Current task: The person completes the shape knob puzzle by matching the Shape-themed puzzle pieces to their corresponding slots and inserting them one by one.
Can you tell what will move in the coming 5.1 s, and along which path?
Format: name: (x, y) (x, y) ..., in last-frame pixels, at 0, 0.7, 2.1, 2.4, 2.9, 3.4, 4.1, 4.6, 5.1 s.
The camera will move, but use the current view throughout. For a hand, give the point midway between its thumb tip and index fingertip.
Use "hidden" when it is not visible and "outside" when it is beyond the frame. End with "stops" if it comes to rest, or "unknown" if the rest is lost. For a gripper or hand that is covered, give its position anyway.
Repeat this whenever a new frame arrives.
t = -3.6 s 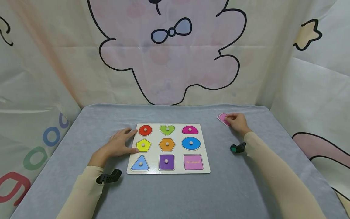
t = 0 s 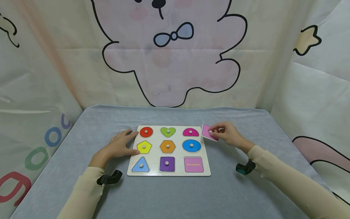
pink rectangle knob puzzle piece: (211, 133) (205, 142) (194, 163) stops
right hand: (212, 133) (206, 142) (195, 165) (194, 166) (194, 165) (195, 162) (198, 147) (200, 133) (199, 126)

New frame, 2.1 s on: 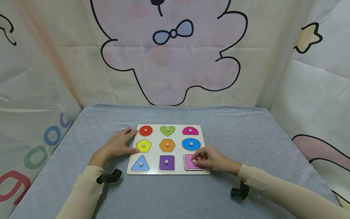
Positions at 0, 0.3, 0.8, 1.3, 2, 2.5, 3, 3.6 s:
right hand: (195, 164) (194, 164) (194, 164) (194, 161) (197, 146) (199, 132) (199, 125) (201, 119)

